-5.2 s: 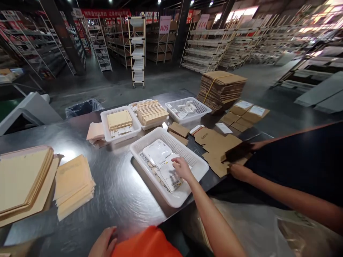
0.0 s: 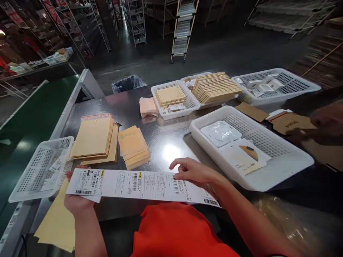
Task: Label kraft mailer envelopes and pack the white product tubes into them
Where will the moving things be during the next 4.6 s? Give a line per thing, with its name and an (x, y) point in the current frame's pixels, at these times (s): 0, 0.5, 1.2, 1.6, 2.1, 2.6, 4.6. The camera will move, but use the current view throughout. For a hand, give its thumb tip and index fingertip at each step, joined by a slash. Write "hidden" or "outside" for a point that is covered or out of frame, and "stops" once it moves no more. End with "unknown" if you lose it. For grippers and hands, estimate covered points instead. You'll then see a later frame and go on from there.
long white shipping label strip: (142, 185) (140, 186) (143, 174) (124, 182) (134, 177) (104, 169) (112, 172)
left hand: (69, 180)/(71, 171) (50, 188)/(56, 176) (111, 200)/(109, 189) (110, 184)/(110, 180) (116, 205)/(113, 201) (123, 199)/(122, 193) (121, 188)/(119, 180)

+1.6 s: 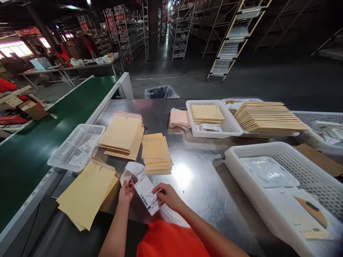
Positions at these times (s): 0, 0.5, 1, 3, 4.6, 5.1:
long white shipping label strip: (140, 184) (151, 183) (126, 164) (128, 170) (154, 182) (154, 182)
white printed product packets: (295, 215) (295, 215) (295, 215) (295, 215) (295, 215) (312, 219)
left hand: (128, 181)/(128, 177) (127, 204)/(125, 198) (135, 201)/(136, 195) (135, 189)/(135, 180) unknown
right hand: (156, 196)/(154, 193) (179, 165)/(175, 158) (130, 129)/(129, 128) (225, 249)/(220, 244) (302, 218)/(303, 219) (331, 225)/(334, 227)

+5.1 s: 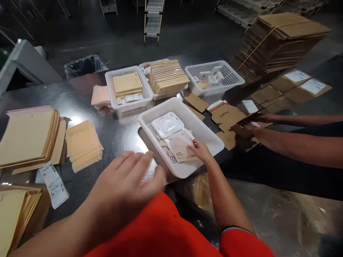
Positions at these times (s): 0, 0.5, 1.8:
white printed product packets: (181, 146) (142, 166) (137, 172)
left hand: (144, 177)/(157, 168) (140, 163)/(141, 160) (126, 166)/(131, 162)
right hand: (188, 145)/(190, 146) (160, 158)/(159, 155) (165, 144)/(165, 143)

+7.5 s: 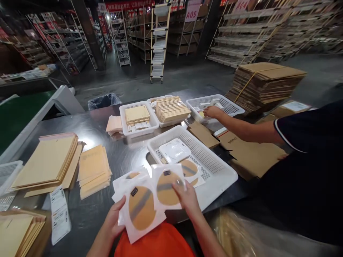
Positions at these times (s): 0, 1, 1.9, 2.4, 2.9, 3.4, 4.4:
bunch of round tan patches in sleeves: (150, 199) (142, 212) (137, 209) (137, 208) (138, 202) (137, 202) (134, 198)
left hand: (129, 197)/(137, 192) (128, 209)/(132, 195) (124, 198)/(128, 197) (121, 207)/(123, 200) (116, 201)/(119, 195) (122, 210)/(121, 192) (119, 212)/(122, 197)
right hand: (174, 182)/(173, 179) (158, 205)/(159, 197) (151, 208)/(150, 198) (152, 213)/(151, 201) (166, 202)/(166, 191) (158, 212)/(157, 205) (166, 199)/(161, 192)

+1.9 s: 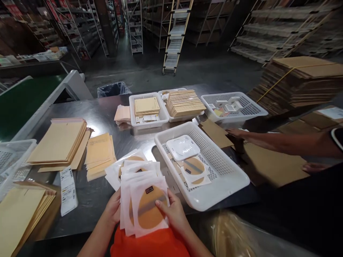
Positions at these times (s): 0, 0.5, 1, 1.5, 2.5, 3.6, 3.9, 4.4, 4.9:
bunch of round tan patches in sleeves: (141, 198) (141, 198) (143, 192) (142, 192) (139, 187) (146, 194) (146, 194) (143, 191) (148, 185)
left hand: (129, 186)/(134, 186) (126, 194)/(128, 188) (121, 188)/(124, 183) (127, 197)/(126, 180) (124, 198)/(127, 185) (137, 202)/(138, 189) (128, 188)/(133, 186) (128, 190)/(131, 179) (129, 184)/(128, 175)
right hand: (157, 200)/(155, 190) (157, 205)/(156, 193) (171, 196)/(171, 185) (163, 204)/(161, 197) (172, 194)/(167, 186) (160, 200)/(158, 189) (161, 202)/(159, 191) (167, 192)/(162, 185) (170, 184)/(167, 177)

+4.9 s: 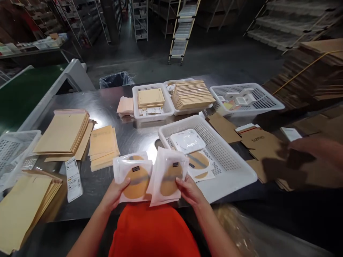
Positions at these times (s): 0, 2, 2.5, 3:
white printed product packets: hidden (156, 180) (159, 175) (127, 197)
bunch of round tan patches in sleeves: (151, 178) (122, 189) (123, 187) (141, 180)
left hand: (132, 177)/(131, 168) (118, 189)/(119, 182) (119, 184)/(119, 178) (133, 182)/(136, 172)
right hand: (174, 179)/(170, 172) (160, 178)/(167, 168) (166, 173)/(165, 168) (148, 198)/(144, 196)

